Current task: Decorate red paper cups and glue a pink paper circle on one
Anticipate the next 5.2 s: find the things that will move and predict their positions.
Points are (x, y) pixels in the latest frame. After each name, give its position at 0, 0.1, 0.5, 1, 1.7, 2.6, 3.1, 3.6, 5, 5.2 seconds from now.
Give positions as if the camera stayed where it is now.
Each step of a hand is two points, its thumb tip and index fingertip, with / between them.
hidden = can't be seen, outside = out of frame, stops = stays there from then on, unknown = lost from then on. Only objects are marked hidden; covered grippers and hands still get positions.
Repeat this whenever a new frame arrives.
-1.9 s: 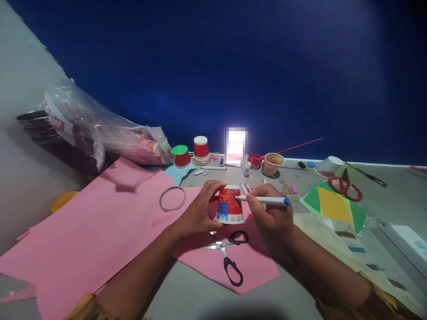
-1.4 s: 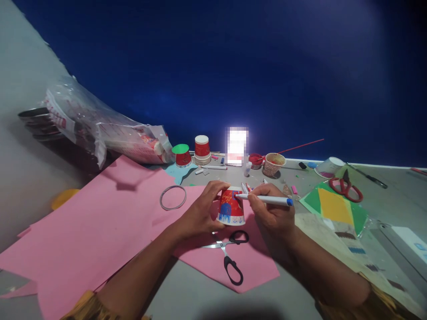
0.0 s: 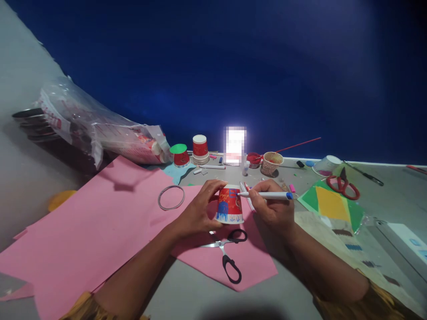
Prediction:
red patterned paper cup: (230, 204) (230, 204) (230, 207) (229, 206) (226, 201) (229, 194) (236, 208) (227, 196) (222, 197) (222, 198)
white marker with blue end: (266, 195) (268, 195) (265, 195) (262, 197) (264, 197) (258, 193) (263, 190) (281, 180) (253, 207) (252, 207)
left hand: (224, 223)/(230, 187) (224, 223)/(230, 187) (222, 223)/(232, 187) (223, 223)/(231, 187) (225, 219)/(228, 184) (229, 198)/(219, 188) (223, 216)/(237, 184) (226, 214)/(221, 175) (216, 214)/(224, 179) (218, 214)/(224, 180)
right hand: (252, 190)/(252, 198) (254, 189)/(253, 197) (251, 190)/(250, 197) (248, 193)/(249, 201) (245, 192)/(243, 182) (244, 190)/(246, 187) (252, 199)/(250, 193) (263, 172)/(255, 174) (236, 204)/(236, 208) (236, 204)/(235, 209)

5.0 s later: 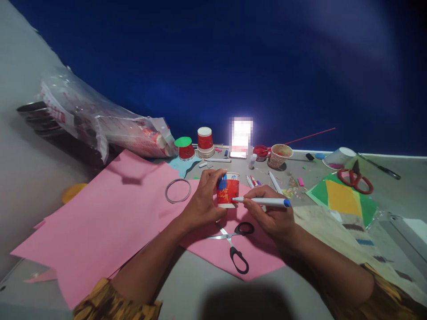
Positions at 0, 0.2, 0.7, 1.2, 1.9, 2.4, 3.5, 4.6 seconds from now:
left hand: (223, 207)/(230, 172) (224, 207)/(231, 173) (224, 209)/(232, 175) (225, 211)/(232, 175) (225, 211)/(233, 177) (225, 212)/(231, 177) (225, 209)/(231, 175) (231, 210)/(231, 174)

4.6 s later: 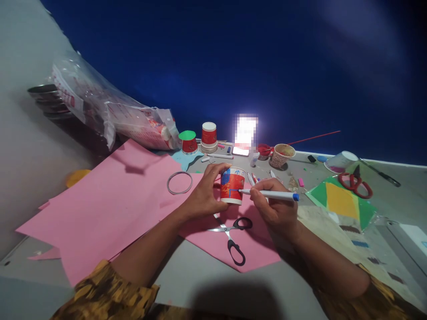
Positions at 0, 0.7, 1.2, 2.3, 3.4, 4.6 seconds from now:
white marker with blue end: (270, 194) (267, 199) (264, 203) (269, 201) (271, 198) (283, 196)
right hand: (253, 189)/(253, 195) (250, 195)/(250, 200) (246, 199)/(245, 204) (251, 196)/(250, 201) (252, 193)/(253, 200) (263, 187)/(258, 184)

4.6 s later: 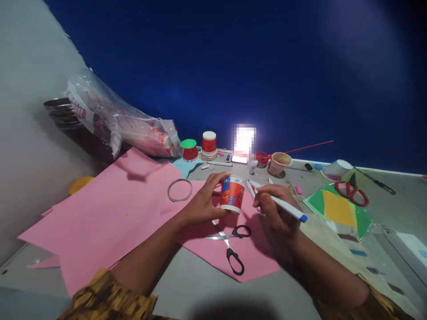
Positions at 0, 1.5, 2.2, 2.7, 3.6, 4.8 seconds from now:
red patterned paper cup: (232, 194) (231, 184) (233, 187) (230, 196) (223, 180) (218, 172)
white marker with blue end: (280, 204) (259, 188) (255, 179) (246, 190) (266, 172) (239, 199)
left hand: (230, 211)/(233, 175) (234, 201)/(225, 170) (233, 207)/(227, 172) (224, 214)/(234, 180) (226, 199)/(217, 168) (224, 186)/(209, 163)
right hand: (260, 195)/(256, 191) (247, 192)/(245, 189) (238, 209)/(243, 177) (235, 217)/(232, 184) (260, 181)/(254, 185) (241, 209)/(229, 205)

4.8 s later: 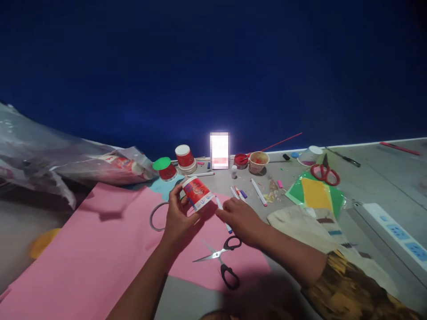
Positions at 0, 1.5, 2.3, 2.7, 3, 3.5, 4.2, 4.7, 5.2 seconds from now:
red patterned paper cup: (197, 193) (203, 195) (204, 205) (206, 206) (206, 208) (207, 207) (207, 205) stops
white marker with blue end: (223, 215) (224, 227) stops
white marker with red tip: (240, 193) (241, 190) (243, 221) (239, 229) (238, 230) (240, 227) (247, 221) (245, 221) (250, 214)
left hand: (206, 207)/(187, 185) (209, 212)/(192, 187) (212, 216)/(200, 188) (216, 217)/(202, 190) (219, 219)/(204, 191) (217, 219)/(202, 191) stops
right hand: (230, 220)/(217, 218) (247, 203)/(234, 193) (230, 221)/(229, 222) (224, 227)/(223, 232) (224, 227)/(222, 232) (226, 224)/(224, 230) (233, 218)/(230, 222) (232, 218)/(230, 225) (237, 211)/(236, 215)

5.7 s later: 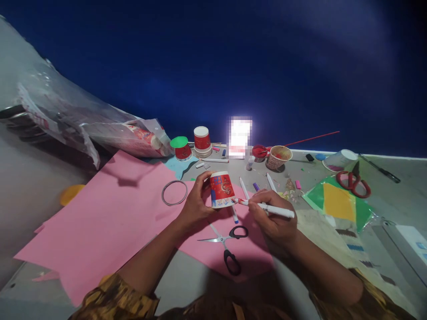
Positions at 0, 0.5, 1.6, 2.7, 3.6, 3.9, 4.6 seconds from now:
white marker with red tip: (265, 207) (274, 197) (274, 210) (265, 218) (266, 210) (263, 212) (268, 210)
left hand: (230, 208)/(215, 174) (228, 205)/(213, 172) (223, 213)/(219, 174) (228, 214)/(222, 177) (219, 210)/(218, 176) stops
right hand: (251, 203)/(251, 209) (259, 196)/(255, 190) (257, 210)/(249, 201) (252, 212)/(243, 218) (254, 206)/(248, 209) (250, 208)/(244, 213) (255, 205)/(249, 210)

